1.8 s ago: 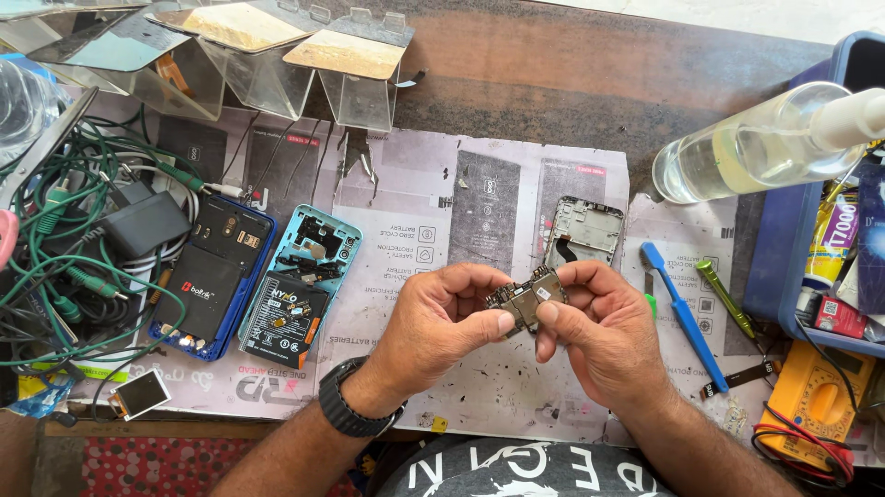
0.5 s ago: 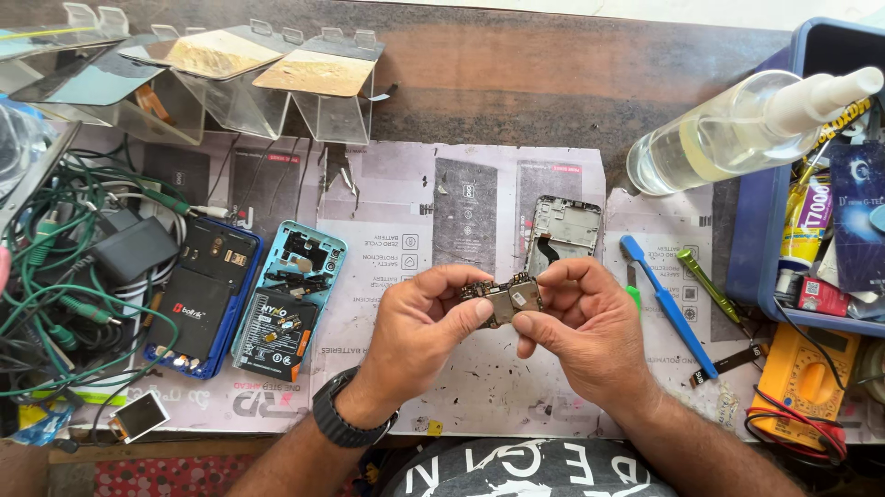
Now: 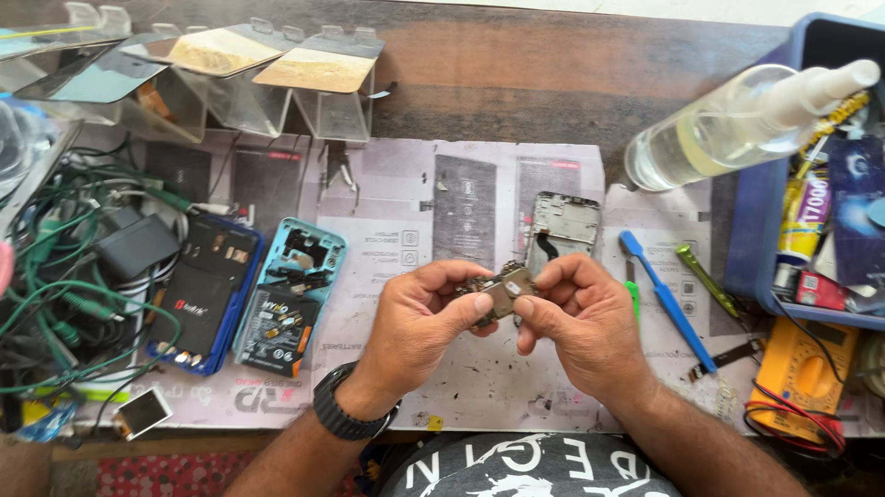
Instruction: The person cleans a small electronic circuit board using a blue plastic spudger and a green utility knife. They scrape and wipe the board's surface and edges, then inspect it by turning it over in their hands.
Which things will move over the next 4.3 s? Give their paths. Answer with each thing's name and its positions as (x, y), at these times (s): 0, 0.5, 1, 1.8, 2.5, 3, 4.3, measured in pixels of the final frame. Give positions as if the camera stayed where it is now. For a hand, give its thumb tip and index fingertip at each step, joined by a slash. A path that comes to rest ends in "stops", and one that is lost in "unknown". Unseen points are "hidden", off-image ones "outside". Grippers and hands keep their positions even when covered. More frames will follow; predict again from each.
small phone circuit board: (501, 291) (509, 282) (498, 300) (502, 320) (499, 312) stops
green utility knife: (632, 298) (632, 298) (673, 335) (622, 385) (596, 383) (597, 378) (581, 377)
left hand: (483, 300)/(490, 277) (499, 295)/(504, 266) (486, 306)/(499, 286) (484, 317)/(501, 305) (481, 311)/(495, 295) stops
right hand: (527, 303)/(536, 281) (746, 317)/(764, 291) (657, 340)/(666, 309) (573, 361)/(561, 336) (551, 369)/(541, 346) (549, 364)/(540, 344) (540, 367)/(527, 347)

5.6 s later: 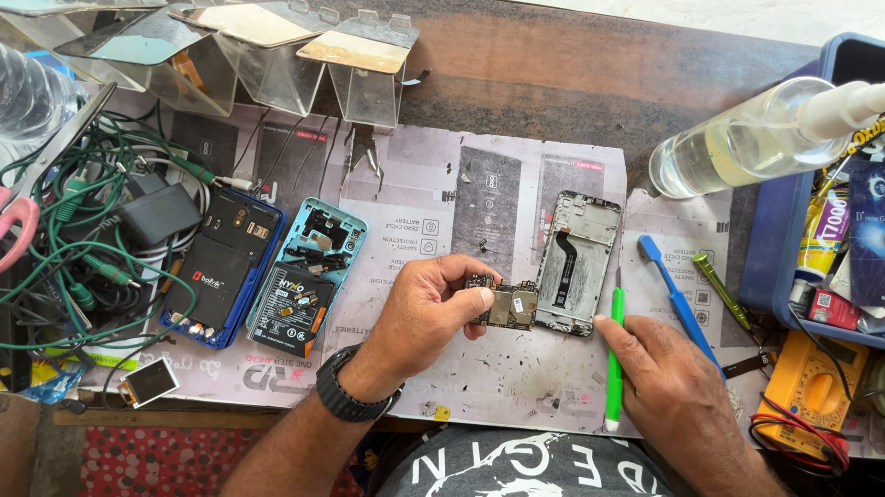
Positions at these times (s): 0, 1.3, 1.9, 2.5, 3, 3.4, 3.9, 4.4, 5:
small phone circuit board: (503, 304) (520, 312) (514, 354) outside outside outside (595, 340) (540, 340) (543, 332)
green utility knife: (615, 353) (685, 390) stops
blue toothbrush: (679, 302) (679, 302) (787, 274) (860, 314) (822, 336) outside (730, 378) (675, 371) (637, 352)
left hand: (486, 296)/(502, 289) (504, 306)/(513, 300) (505, 322)/(489, 272) outside/(884, 154) outside/(847, 196) (682, 325)/(673, 275) (584, 355)/(571, 285) (551, 343)/(528, 319) (534, 340)/(531, 299)
right hand: (617, 364)/(604, 320) (626, 334)/(650, 312) (760, 305)/(788, 259) (838, 318)/(861, 257) (814, 320)/(838, 259) outside (713, 393)/(721, 348) (669, 391)/(665, 343) (647, 377)/(624, 342)

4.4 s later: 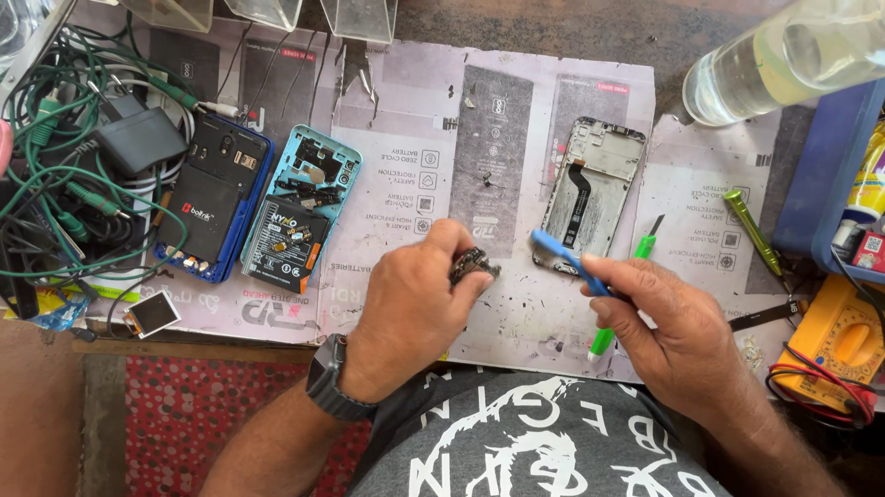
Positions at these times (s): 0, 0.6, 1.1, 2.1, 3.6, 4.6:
small phone circuit board: (472, 265) (477, 259) (478, 261) (480, 261) (490, 254) (488, 253)
blue toothbrush: (596, 286) (563, 272) (556, 267) (562, 265) (566, 253) (587, 256)
left hand: (488, 271)/(465, 249) (469, 267)/(468, 231) (471, 266)/(470, 231) (475, 261)/(473, 225) (485, 256)/(482, 217) (484, 255)/(481, 220)
right hand: (596, 308)/(589, 262) (579, 299)/(550, 262) (578, 296)/(540, 257) (583, 299)/(548, 259) (580, 275)/(552, 248) (592, 272)/(567, 242)

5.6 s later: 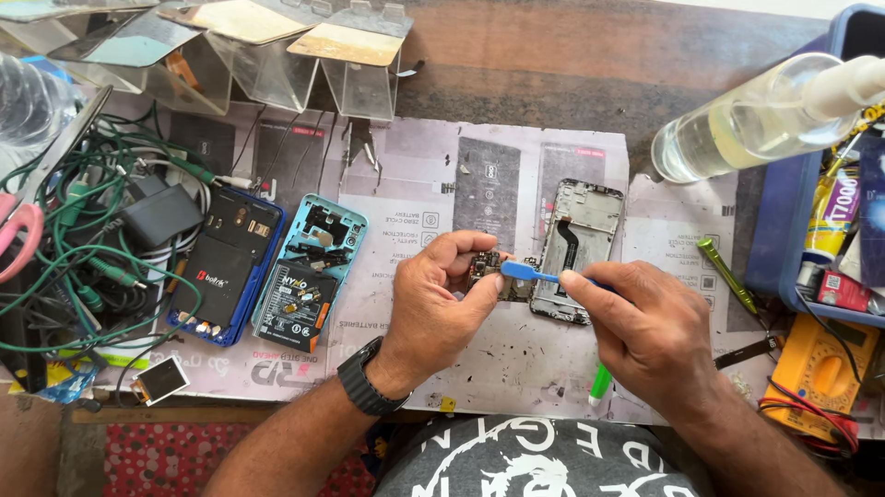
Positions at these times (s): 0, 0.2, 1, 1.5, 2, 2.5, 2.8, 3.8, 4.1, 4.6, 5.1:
small phone circuit board: (503, 276) (504, 276) (504, 278) (482, 316) (495, 320) stops
blue toothbrush: (584, 283) (582, 283) (586, 286) (621, 286) (618, 266) (613, 261) (621, 257) (571, 264) (572, 264) (572, 264) (597, 272)
tiny dark phone component: (484, 237) (484, 237) (484, 237) (484, 237) (485, 235) (492, 229) (534, 244) (526, 252) (526, 259) (526, 256) (513, 248)
left hand: (499, 280)/(495, 244) (497, 279)/(493, 244) (496, 279)/(494, 245) (480, 309)/(478, 282) (500, 250)/(480, 237) (496, 234)/(486, 232) (534, 257)/(531, 241) (517, 257)/(520, 247) (523, 268)/(529, 252) (529, 265)/(529, 251) (505, 255)/(515, 241)
right hand: (588, 301)/(568, 278) (589, 303)/(570, 278) (591, 304)/(566, 277) (609, 302)/(608, 273) (601, 279)/(599, 248) (597, 274)/(593, 244) (602, 266)/(586, 241) (553, 253)/(551, 268) (552, 254)/(548, 268) (551, 258)/(549, 270) (584, 286)/(574, 253)

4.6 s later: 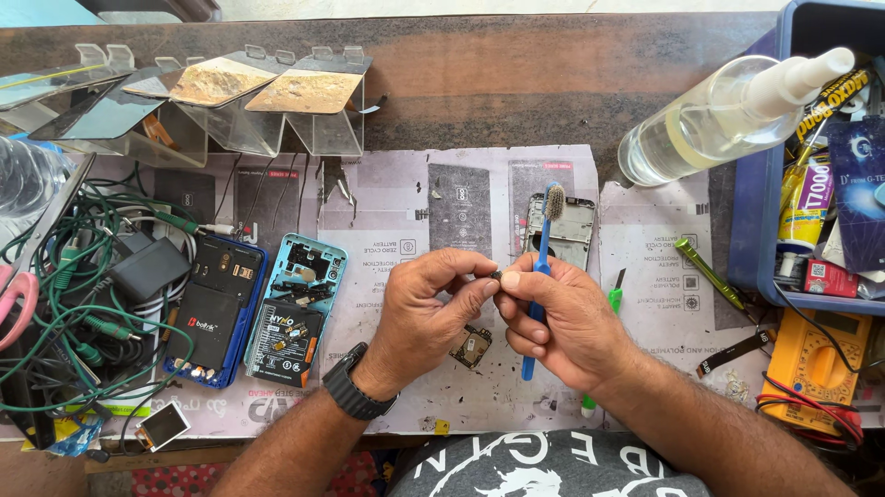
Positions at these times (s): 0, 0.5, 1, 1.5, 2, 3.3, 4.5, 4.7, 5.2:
blue toothbrush: (539, 280) (557, 288) (541, 285) (542, 278) (540, 284) (542, 282) (546, 286) (547, 289) (546, 279)
tiny dark phone component: (496, 275) (478, 271) (475, 276) (476, 278) (474, 281) stops
left hand: (493, 286)/(493, 272) (466, 279)/(475, 264) (463, 276)/(470, 265) (462, 275)/(468, 266) (464, 276)/(472, 265) (473, 281)/(484, 276) (468, 283)/(474, 277) stops
right hand: (518, 276)/(518, 288) (546, 303)/(532, 271) (544, 302)/(530, 266) (545, 296)/(535, 262) (542, 299)/(532, 267) (544, 298)/(535, 265) (555, 296)/(543, 280) stops

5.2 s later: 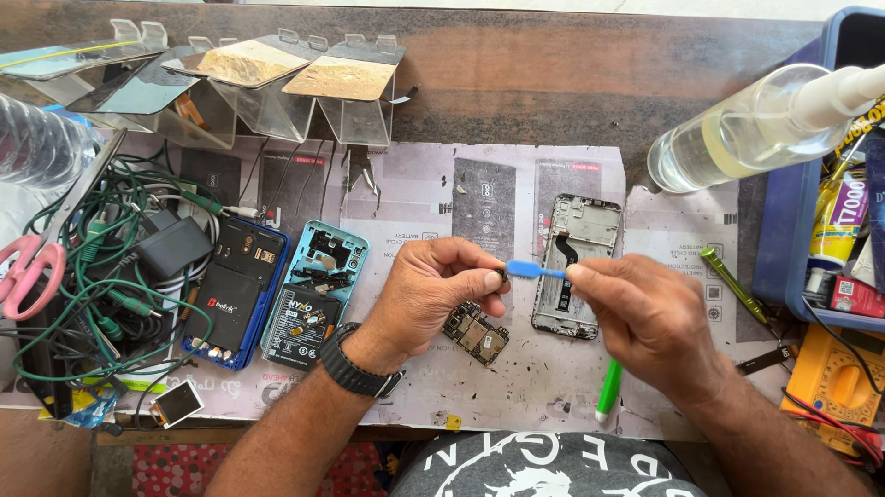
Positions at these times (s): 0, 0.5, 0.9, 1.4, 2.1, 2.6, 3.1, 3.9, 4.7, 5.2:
blue toothbrush: (573, 275) (571, 288) (572, 283) (570, 290) (622, 280) (621, 263) (606, 276) (624, 260) (618, 262) (615, 260)
tiny dark phone component: (505, 277) (504, 281) (505, 280) (504, 286) (509, 288) (516, 306) stops
left hand: (492, 278)/(501, 272) (495, 278)/(503, 271) (494, 277)/(503, 271) (494, 278)/(502, 271) (499, 289)/(508, 282) (507, 306)/(517, 299) stops
right hand: (578, 292)/(571, 274) (576, 296)/(568, 281) (581, 289)/(569, 280) (577, 294)/(563, 286) (611, 292)/(596, 283) (592, 281)/(579, 284) (582, 298)/(574, 291) (594, 281)/(582, 277) (603, 277)/(583, 277) (594, 269)/(583, 268)

